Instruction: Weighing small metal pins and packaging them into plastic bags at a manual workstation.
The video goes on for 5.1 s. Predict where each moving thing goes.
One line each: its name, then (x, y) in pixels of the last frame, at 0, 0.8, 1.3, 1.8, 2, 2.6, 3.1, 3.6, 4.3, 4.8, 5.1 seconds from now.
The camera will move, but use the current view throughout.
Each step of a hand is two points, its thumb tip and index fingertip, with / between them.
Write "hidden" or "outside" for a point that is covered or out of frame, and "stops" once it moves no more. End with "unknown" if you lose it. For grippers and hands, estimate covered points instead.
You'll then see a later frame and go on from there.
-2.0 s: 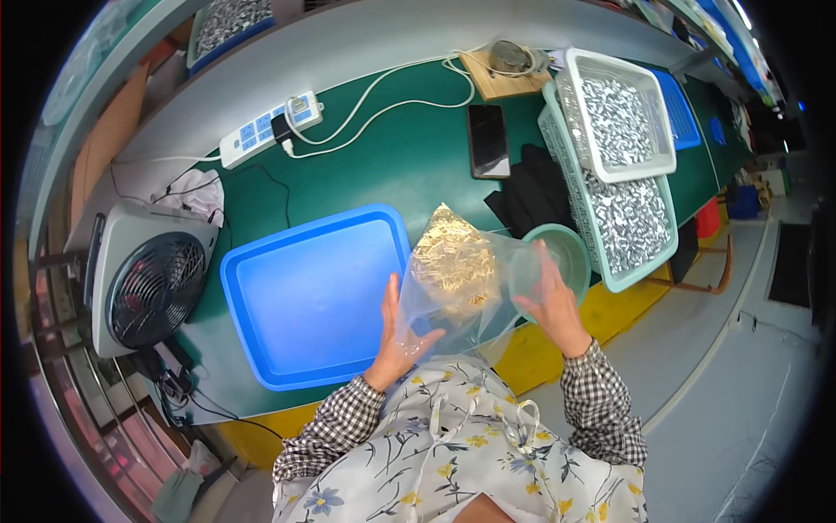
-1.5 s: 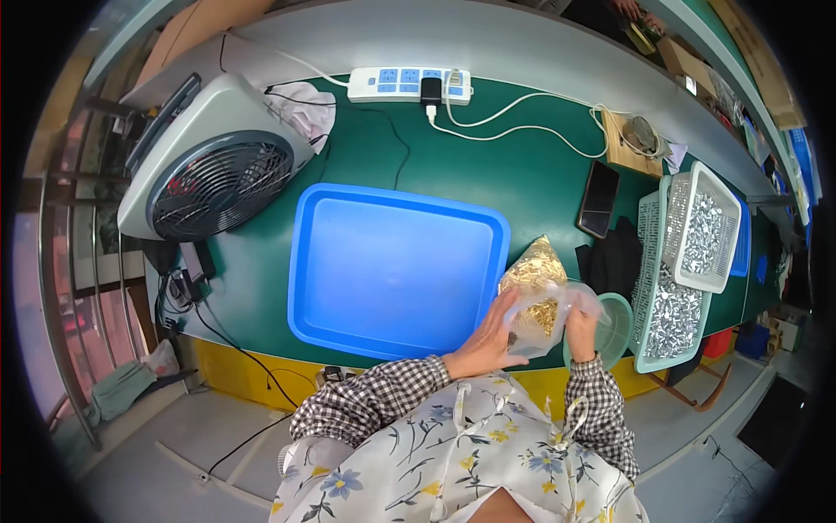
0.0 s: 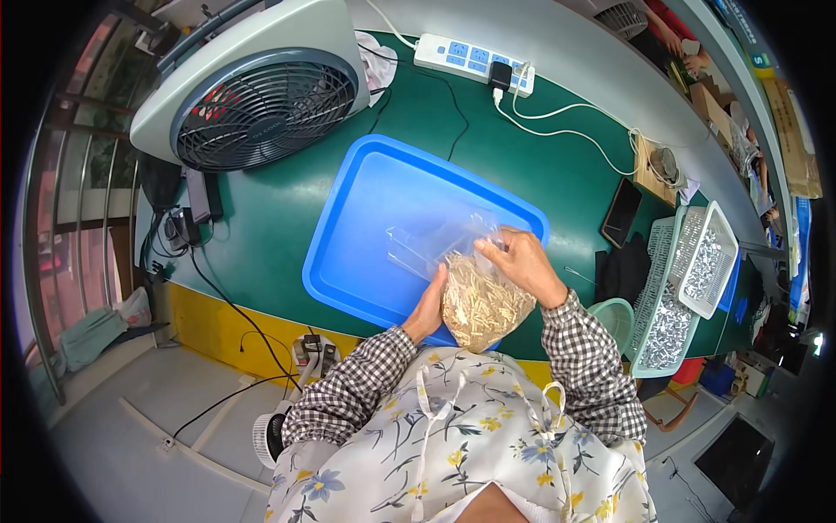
clear plastic bag of gold pins: (477, 290) (473, 290) (480, 297) (489, 299) (493, 303) (483, 300) (472, 299) (489, 305) (490, 313) stops
left hand: (442, 265)/(468, 266) (429, 263)/(463, 259) (440, 273)/(478, 271) (459, 282)/(486, 278) (459, 283)/(485, 280) (482, 330)/(478, 299) (462, 307)/(470, 291) (475, 310)/(484, 295) (468, 303)/(477, 297) (467, 303)/(479, 296) (479, 310)/(487, 300)
right hand: (486, 246)/(497, 251) (484, 254)/(498, 245) (499, 267)/(511, 266) (513, 270)/(522, 272) (504, 264)/(516, 264) (483, 281)/(495, 269) (483, 274)/(489, 272) (501, 268)/(510, 270) (511, 286)/(514, 284) (487, 286)/(496, 275) (492, 289)/(489, 260)

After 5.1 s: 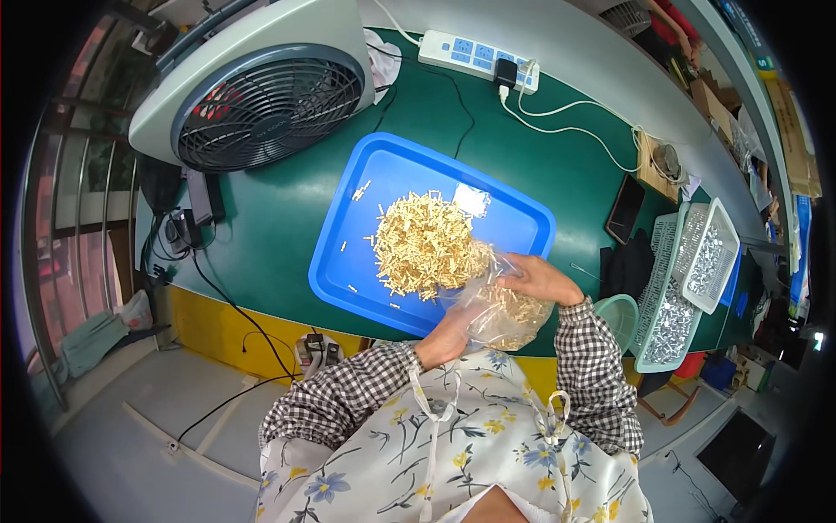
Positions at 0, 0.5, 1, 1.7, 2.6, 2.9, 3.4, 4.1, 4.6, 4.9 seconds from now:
clear plastic bag of gold pins: (502, 307) (508, 310) (507, 313) (509, 307) (581, 326) (622, 299) (622, 239) (590, 251) stops
black smartphone: (624, 208) (624, 208) (624, 208) (624, 208) (624, 208) (624, 208) (624, 208) (619, 201) (623, 205) (644, 193)
left hand: (485, 306)/(493, 295) (490, 311)/(508, 306) (494, 311)/(509, 305) (495, 323)/(490, 287) (551, 374)/(563, 375) (587, 356)/(602, 355) (586, 277)/(592, 278) (545, 300)/(550, 299) stops
right hand: (498, 284)/(495, 255) (517, 278)/(509, 268) (524, 283)/(518, 270) (537, 293)/(529, 275) (628, 320)/(607, 333) (663, 283)/(642, 295) (642, 197)/(626, 206) (599, 207)/(629, 216) (612, 203)/(617, 214) (627, 201)/(650, 201)

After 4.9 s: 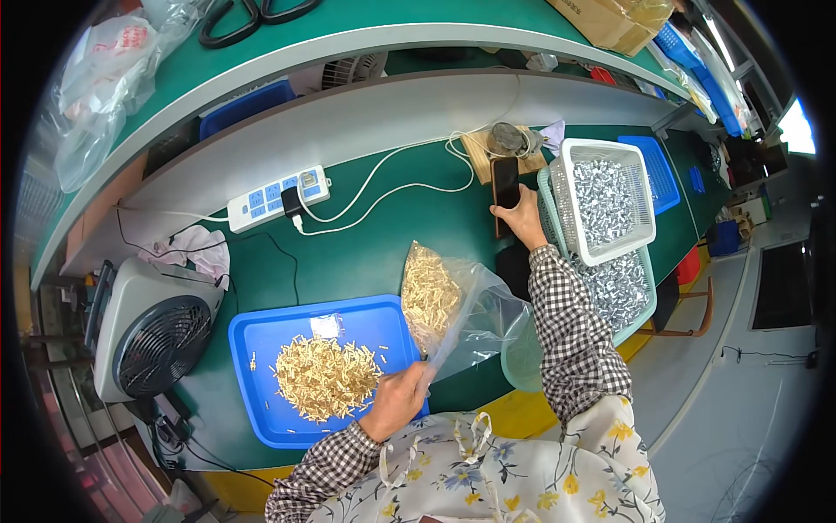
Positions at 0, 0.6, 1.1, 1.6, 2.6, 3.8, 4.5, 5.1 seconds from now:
clear plastic bag of gold pins: (448, 305) (452, 303) (450, 304) (453, 301) (457, 306) (483, 227) (474, 236) (474, 236)
round green plastic sieve basket: (524, 356) (524, 356) (524, 356) (524, 356) (524, 356) (524, 356) (542, 358) (494, 336)
black smartphone: (506, 191) (510, 196) (512, 209) (516, 212) (498, 222) hidden hidden hidden
left hand: (429, 375)/(430, 372) (439, 376)/(439, 370) (442, 378)/(442, 370) (445, 373)/(444, 368) (451, 386)/(436, 350) (472, 260)/(472, 258) (328, 346)/(328, 334) (273, 326)/(263, 312)
right hand: (493, 211)/(521, 189) (500, 215)/(526, 196) (506, 228)/(528, 208) (509, 228)/(533, 209) (503, 316)/(496, 295) (536, 201)/(521, 199) (563, 377)/(568, 392) (501, 334)/(492, 329)

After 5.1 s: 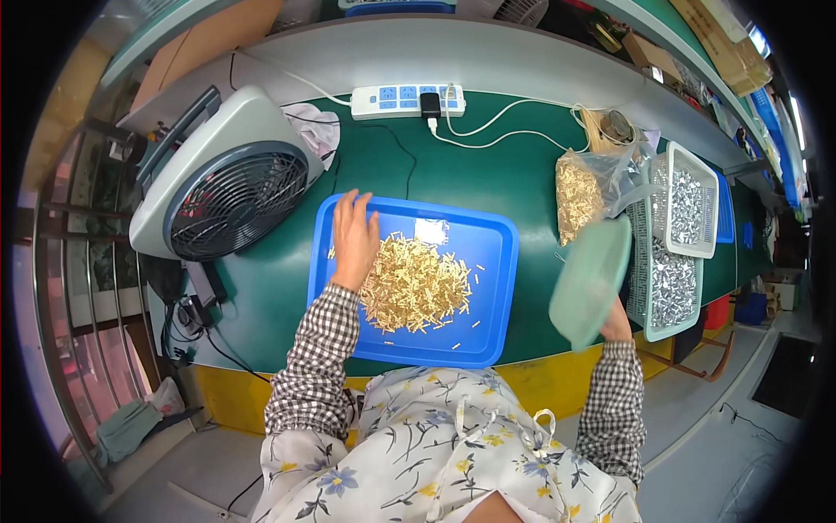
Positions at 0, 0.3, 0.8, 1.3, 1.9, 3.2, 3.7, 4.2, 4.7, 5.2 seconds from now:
large blue plastic tray: (414, 280) (412, 278) (415, 278) (415, 277) (442, 256) (450, 272) stops
round green plastic sieve basket: (590, 281) (526, 196) (505, 196) (517, 226) (568, 228) (549, 269) (460, 224) (442, 235) (441, 217) (441, 217)
left hand: (372, 215)/(366, 198) (338, 260)/(324, 242) (330, 332)/(313, 323) (324, 333)/(321, 327) (338, 251)/(334, 243) (468, 256)/(481, 236) (474, 323)/(484, 296) (405, 299)/(400, 275) (424, 311)/(423, 285) (405, 307)/(396, 286)
right hand: (589, 286)/(579, 280) (558, 238)/(550, 237) (523, 201)/(510, 205) (536, 221)/(526, 219) (579, 251)/(571, 242) (570, 294)/(562, 289) (494, 251)/(495, 243) (470, 260)/(468, 259) (579, 286)/(578, 283) (573, 276)/(574, 276)

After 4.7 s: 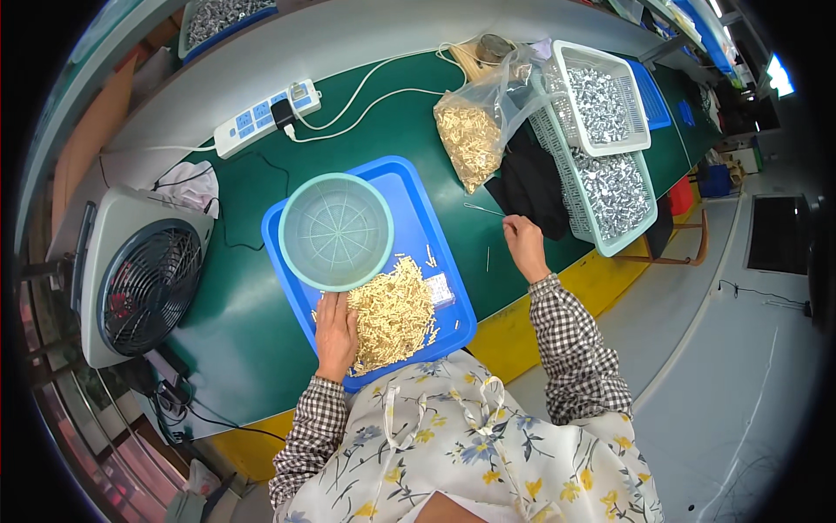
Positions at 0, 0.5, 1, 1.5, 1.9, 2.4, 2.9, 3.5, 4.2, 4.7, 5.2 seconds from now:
thin metal tweezers: (483, 209) (483, 208) (481, 230) (452, 207) (465, 196) (457, 207) stops
white rubber finger cot: hidden hidden hidden hidden hidden hidden hidden hidden hidden (246, 386) (312, 384)
left hand: (354, 315)/(342, 292) (332, 321)/(316, 305) (306, 291)/(296, 285) (285, 292)/(278, 286) (287, 310)/(282, 302) (216, 374)/(216, 368) (118, 329)/(115, 326) (141, 278)/(139, 268) (122, 294)/(119, 290) (245, 389)/(249, 387) (316, 391)/(318, 376)
right hand: (505, 227)/(503, 224) (498, 218)/(499, 218) (481, 232)/(484, 229) (464, 221)/(467, 219) (479, 208)/(484, 205) (485, 182)/(493, 178) (449, 195)/(454, 193) (430, 207)/(437, 206) (430, 218)/(439, 219) (270, 365)/(273, 359) (313, 384)/(312, 387)

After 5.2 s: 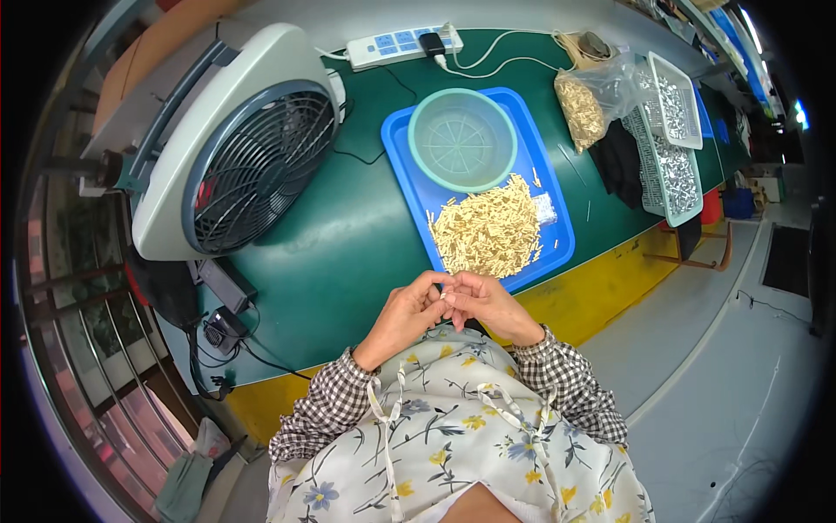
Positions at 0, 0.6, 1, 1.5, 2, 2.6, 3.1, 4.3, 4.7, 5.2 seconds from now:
white rubber finger cot: (444, 295) (496, 297) (481, 287) (468, 288) (463, 300) (460, 285) (466, 293) (461, 287) (481, 297) (475, 296)
white rubber finger cot: hidden (513, 300) (525, 298) (499, 293) hidden hidden hidden (504, 261) (489, 272) (492, 275)
left hand: (448, 304)/(450, 288) (495, 298)/(492, 292) (482, 286)/(483, 281) (465, 288)/(468, 287) (463, 304)/(469, 305) (459, 291)/(463, 294) (468, 291)/(470, 293) (473, 273)/(473, 257) (481, 289)/(497, 267) (472, 290)/(491, 269)
right hand: (450, 295)/(443, 300) (518, 299)/(513, 304) (526, 286)/(517, 292) (476, 295)/(465, 278) (465, 312)/(449, 300) (464, 294)/(453, 280) (468, 310)/(457, 303) (507, 262)/(496, 256) (495, 265)/(480, 260) (501, 268)/(482, 260)

